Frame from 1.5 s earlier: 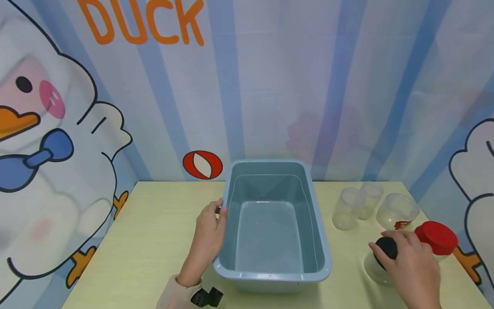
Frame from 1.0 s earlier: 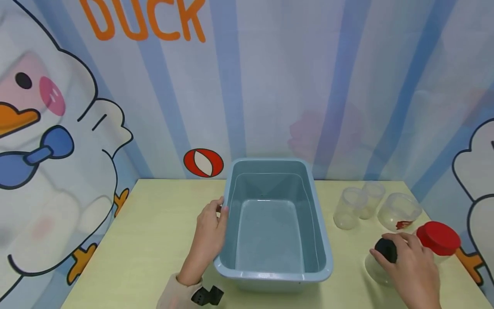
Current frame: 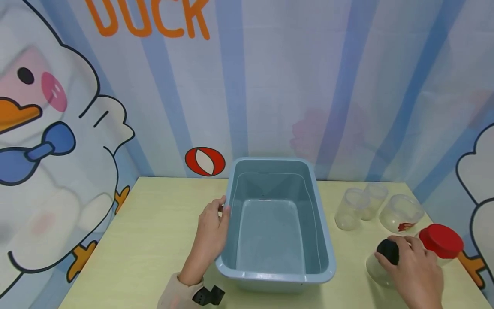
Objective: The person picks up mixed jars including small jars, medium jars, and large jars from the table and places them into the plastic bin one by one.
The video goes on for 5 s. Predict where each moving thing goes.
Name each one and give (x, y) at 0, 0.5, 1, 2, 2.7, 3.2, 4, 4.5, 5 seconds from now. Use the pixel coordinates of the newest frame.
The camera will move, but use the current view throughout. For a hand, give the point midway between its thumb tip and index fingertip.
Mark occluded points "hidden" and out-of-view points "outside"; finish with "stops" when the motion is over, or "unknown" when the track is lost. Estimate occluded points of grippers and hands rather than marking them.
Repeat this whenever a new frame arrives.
clear jar with black lid: (385, 262) (385, 262) (385, 262) (385, 262) (383, 261) (381, 259) (377, 254) (378, 248) (376, 242)
right hand: (371, 241) (372, 242) (371, 241) (372, 242) (370, 241) (368, 237) (363, 230) (363, 225) (361, 220)

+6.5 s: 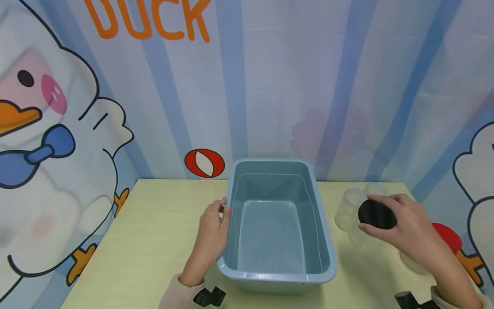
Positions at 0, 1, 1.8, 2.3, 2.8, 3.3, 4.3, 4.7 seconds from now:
clear jar with black lid: (370, 226) (362, 214) (358, 203) (355, 199) (350, 194) (342, 190) (317, 181) (306, 177)
right hand: (354, 207) (346, 196) (341, 187) (338, 182) (333, 178) (325, 175) (300, 167) (290, 165)

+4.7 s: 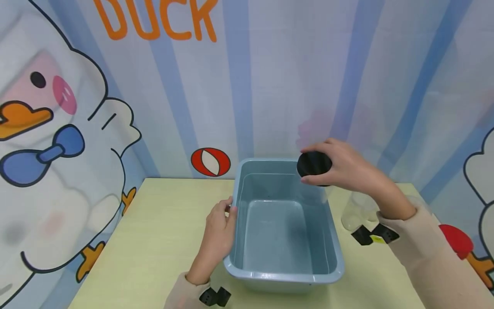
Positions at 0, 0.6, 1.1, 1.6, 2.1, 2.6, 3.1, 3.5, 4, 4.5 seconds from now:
clear jar with black lid: (313, 178) (304, 176) (295, 174) (289, 171) (281, 172) (276, 174) (271, 178) (269, 181) (265, 186) (263, 187)
right hand: (297, 165) (289, 164) (279, 162) (274, 159) (267, 160) (262, 164) (258, 168) (256, 171) (251, 177) (249, 179)

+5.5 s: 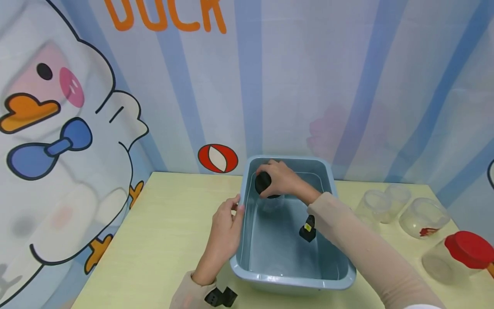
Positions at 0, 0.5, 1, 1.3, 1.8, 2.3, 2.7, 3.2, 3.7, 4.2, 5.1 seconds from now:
clear jar with black lid: (269, 191) (269, 193) (269, 196) (268, 197) (267, 199) stops
right hand: (257, 182) (257, 185) (256, 188) (256, 189) (255, 191) (255, 192) (255, 193) (255, 193) (255, 192) (256, 190) (257, 181)

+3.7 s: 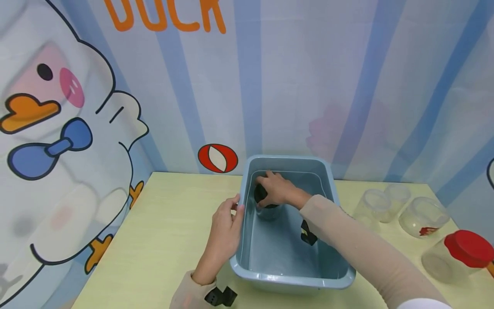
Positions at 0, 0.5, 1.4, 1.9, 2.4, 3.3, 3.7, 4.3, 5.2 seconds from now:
right hand: (255, 192) (256, 190) (256, 180) (258, 173) (265, 163) (286, 154) (297, 151) (314, 150) (337, 165)

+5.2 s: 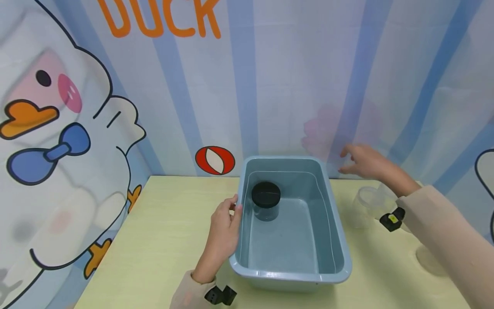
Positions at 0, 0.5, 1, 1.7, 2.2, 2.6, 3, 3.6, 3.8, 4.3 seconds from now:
right hand: (332, 163) (340, 171) (347, 176) (349, 182) (348, 186) (349, 188) stops

